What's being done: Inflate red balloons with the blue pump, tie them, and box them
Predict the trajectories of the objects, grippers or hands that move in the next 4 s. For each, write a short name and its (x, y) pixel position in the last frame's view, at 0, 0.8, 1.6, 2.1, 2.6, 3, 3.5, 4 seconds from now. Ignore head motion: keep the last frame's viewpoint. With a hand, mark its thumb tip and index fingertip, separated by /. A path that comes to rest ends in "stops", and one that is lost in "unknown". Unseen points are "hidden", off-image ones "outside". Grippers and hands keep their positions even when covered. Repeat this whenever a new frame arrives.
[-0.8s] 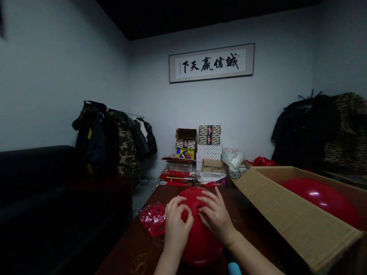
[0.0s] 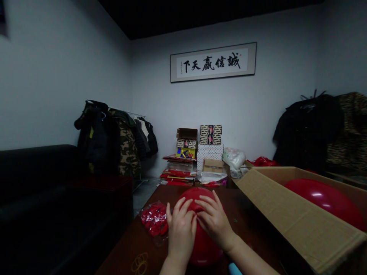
inflated red balloon: (200, 228) (202, 224) (199, 228) (197, 227) (201, 224) (194, 214) (206, 188) (248, 171)
left hand: (193, 216)/(197, 216) (189, 217)/(192, 220) (191, 220)/(195, 218) (192, 220)/(196, 220) (193, 223)/(198, 220) (199, 219)/(203, 217) (216, 210)/(221, 212) (256, 190)/(263, 190)
right hand: (199, 215)/(197, 216) (202, 218)/(199, 217) (201, 220)/(197, 217) (202, 220)/(197, 217) (202, 220)/(197, 216) (206, 216)/(202, 211) (223, 206)/(219, 203) (266, 187)/(261, 184)

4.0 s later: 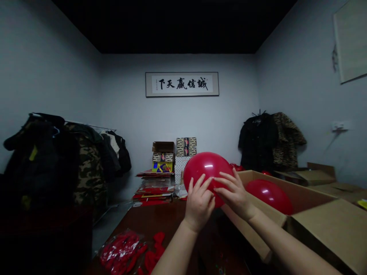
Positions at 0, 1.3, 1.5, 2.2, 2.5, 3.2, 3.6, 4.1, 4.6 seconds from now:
inflated red balloon: (208, 181) (275, 185) (276, 186) (273, 186) (278, 186) (279, 189) stops
left hand: (211, 197)/(216, 196) (270, 199)/(272, 197) (272, 202)/(275, 200) (268, 197)/(266, 186) (264, 198)/(261, 185) (219, 237)/(220, 219) outside/(181, 256) outside outside
right hand: (220, 193)/(216, 191) (282, 193)/(274, 182) (287, 189)/(285, 175) (290, 189)/(287, 178) (290, 189)/(289, 177) (232, 243)/(226, 221) outside/(189, 255) outside outside

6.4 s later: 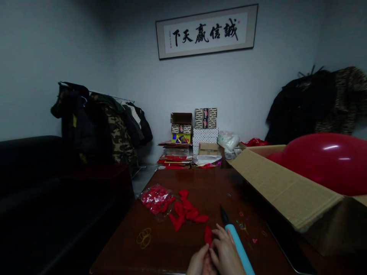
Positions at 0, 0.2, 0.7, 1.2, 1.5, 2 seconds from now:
uninflated red balloon: (208, 237) (209, 237) (201, 213) (192, 206) (193, 207) (195, 212)
blue hand pump with black nozzle: (236, 241) (236, 241) (229, 238) (218, 246) stops
left hand: (210, 242)/(212, 248) (208, 237)/(210, 238) (201, 206)/(200, 206) (192, 198)/(192, 198) (192, 199)/(193, 200) (196, 203)/(197, 204)
right hand: (213, 249)/(210, 248) (218, 238)/(220, 232) (225, 239)/(232, 234) (219, 256)/(218, 241) stops

